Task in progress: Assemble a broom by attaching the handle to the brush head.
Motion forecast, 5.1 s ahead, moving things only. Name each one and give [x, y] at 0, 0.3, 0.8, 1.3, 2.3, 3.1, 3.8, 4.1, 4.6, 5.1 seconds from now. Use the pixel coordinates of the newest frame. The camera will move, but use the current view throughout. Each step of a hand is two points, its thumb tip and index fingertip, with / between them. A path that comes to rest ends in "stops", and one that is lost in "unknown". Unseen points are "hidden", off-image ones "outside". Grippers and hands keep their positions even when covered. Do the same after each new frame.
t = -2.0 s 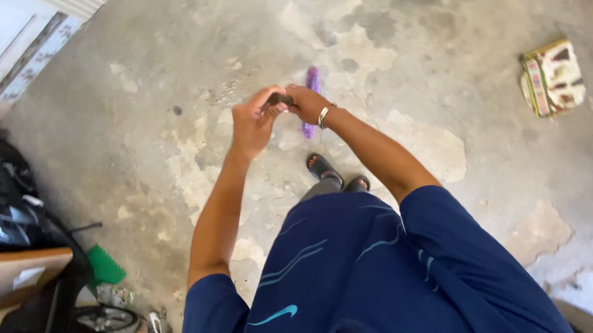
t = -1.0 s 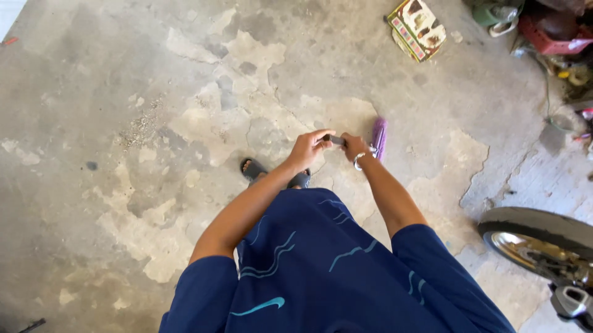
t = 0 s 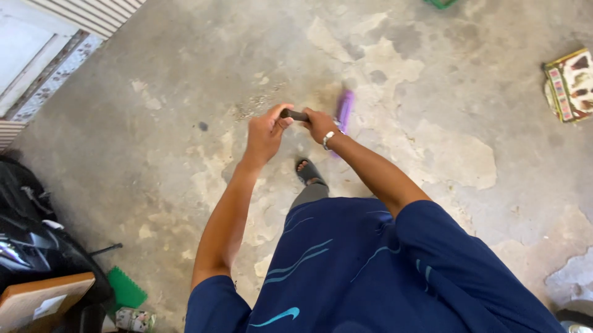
purple broom with dark handle: [344, 115] [288, 93] [317, 119] [465, 133] [360, 57] [291, 43] outside outside outside outside
left hand: [293, 118]/[290, 106] [258, 105]/[254, 93] [310, 80]/[308, 68] [401, 118]/[403, 106] [312, 51]/[310, 44] outside outside outside outside outside
right hand: [302, 123]/[304, 117] [268, 112]/[265, 104] [299, 97]/[298, 89] [399, 129]/[403, 125] [316, 73]/[317, 66] [296, 24]/[290, 20] outside outside outside outside

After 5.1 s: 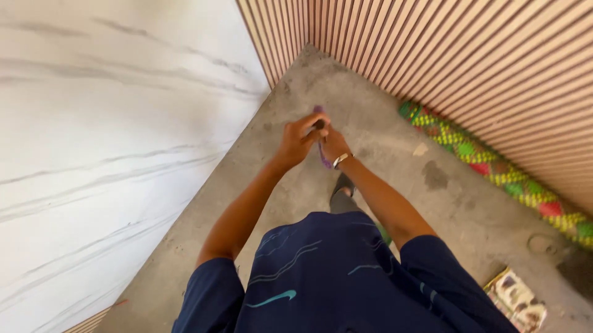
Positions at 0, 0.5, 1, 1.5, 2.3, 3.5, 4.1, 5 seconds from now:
purple broom with dark handle: [322, 144] [352, 42] outside outside [264, 41] [305, 2] [251, 87] [300, 45]
left hand: [326, 128]/[326, 119] [333, 52]/[333, 40] [284, 25]/[280, 15] [271, 9]/outside [249, 61]/[240, 58] [280, 19]/[273, 18] [235, 120]/[227, 121] [248, 71]/[241, 70]
right hand: [318, 131]/[321, 129] [330, 74]/[323, 65] [297, 37]/[292, 35] [288, 25]/[285, 23] [263, 95]/[264, 94] [292, 47]/[288, 43] [254, 135]/[250, 135] [269, 83]/[264, 81]

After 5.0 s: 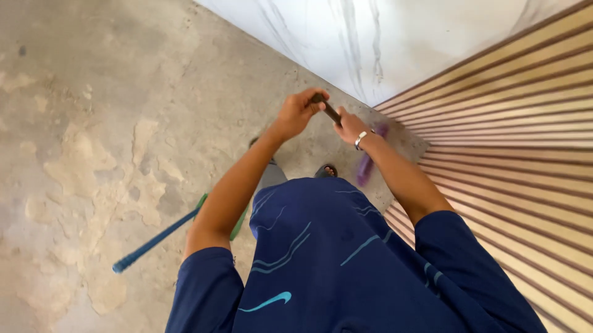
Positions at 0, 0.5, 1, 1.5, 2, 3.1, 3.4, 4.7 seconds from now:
purple broom with dark handle: [369, 160] [324, 102] [193, 41] [162, 55] [296, 108] [134, 9] outside [181, 38]
left hand: [323, 105]/[325, 96] [268, 78]/[269, 67] [119, 35]/[116, 23] [90, 8]/outside [232, 51]/[236, 41] outside outside [121, 33]/[126, 27]
right hand: [334, 122]/[338, 116] [293, 98]/[291, 88] [172, 62]/[168, 53] [147, 47]/[148, 43] [267, 83]/[271, 80] [123, 35]/[121, 25] [61, 42]/[57, 34] [165, 55]/[166, 47]

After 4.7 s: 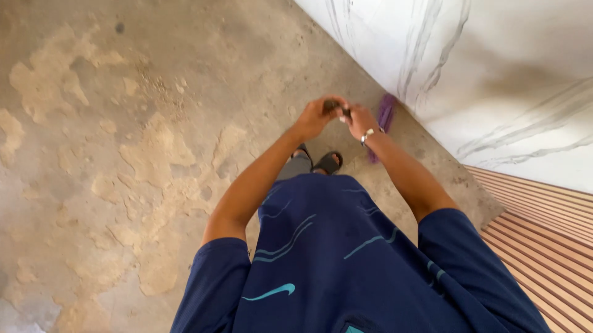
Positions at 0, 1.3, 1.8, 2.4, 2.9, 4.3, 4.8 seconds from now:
purple broom with dark handle: [384, 120] [131, 54] [202, 10] outside outside outside outside
left hand: [342, 113]/[346, 107] [77, 59]/[69, 54] [119, 21]/[114, 14] outside outside outside outside
right hand: [341, 117]/[343, 109] [126, 77]/[125, 69] [165, 39]/[171, 33] [229, 15]/[232, 11] [171, 24]/[176, 20] [44, 28]/[44, 20] outside

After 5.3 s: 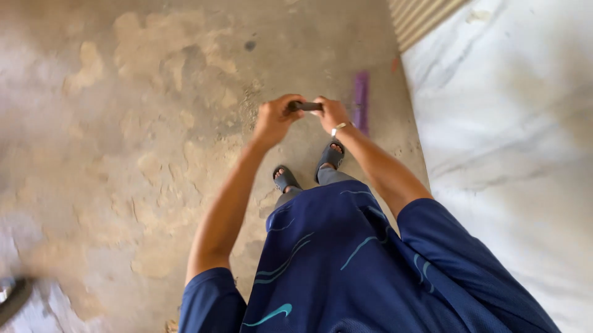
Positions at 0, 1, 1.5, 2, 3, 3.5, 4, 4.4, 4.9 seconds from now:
purple broom with dark handle: [361, 104] [382, 67] [394, 48] [268, 52] [342, 3] [382, 19] [292, 32] [223, 84] [177, 69]
left hand: [303, 113]/[302, 100] [324, 98]/[322, 85] [333, 86]/[328, 74] [218, 70]/[211, 59] [261, 22]/[255, 9] [321, 17]/[318, 4] [224, 36]/[216, 23] [155, 48]/[143, 35] [110, 15]/[96, 4]
right hand: [314, 108]/[315, 106] [332, 86]/[331, 85] [341, 80]/[342, 77] [233, 80]/[234, 74] [285, 44]/[287, 36] [332, 41]/[339, 36] [248, 58]/[253, 51] [193, 72]/[192, 66] [169, 55]/[169, 51]

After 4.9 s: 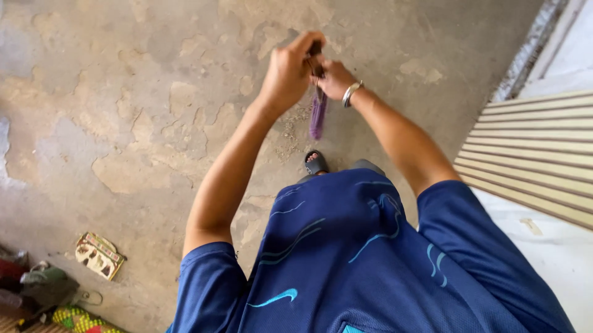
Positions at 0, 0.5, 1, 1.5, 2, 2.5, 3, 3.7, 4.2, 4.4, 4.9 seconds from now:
purple broom with dark handle: [318, 109] [472, 33] [536, 23] [513, 34] [395, 41] [280, 89] [272, 82] outside outside outside outside
left hand: [320, 54]/[321, 42] [405, 37]/[407, 23] [496, 34]/[496, 22] [463, 35]/[460, 30] [331, 66]/[327, 59] [224, 117]/[220, 114] [228, 128]/[223, 125] [397, 1]/[388, 18] outside outside [279, 33]/[277, 46]
right hand: [312, 78]/[313, 75] [404, 57]/[403, 46] [482, 46]/[481, 41] [442, 50]/[452, 45] [338, 77]/[339, 70] [250, 126]/[247, 120] [260, 127]/[260, 123] [405, 12]/[406, 7] outside outside [301, 51]/[296, 45]

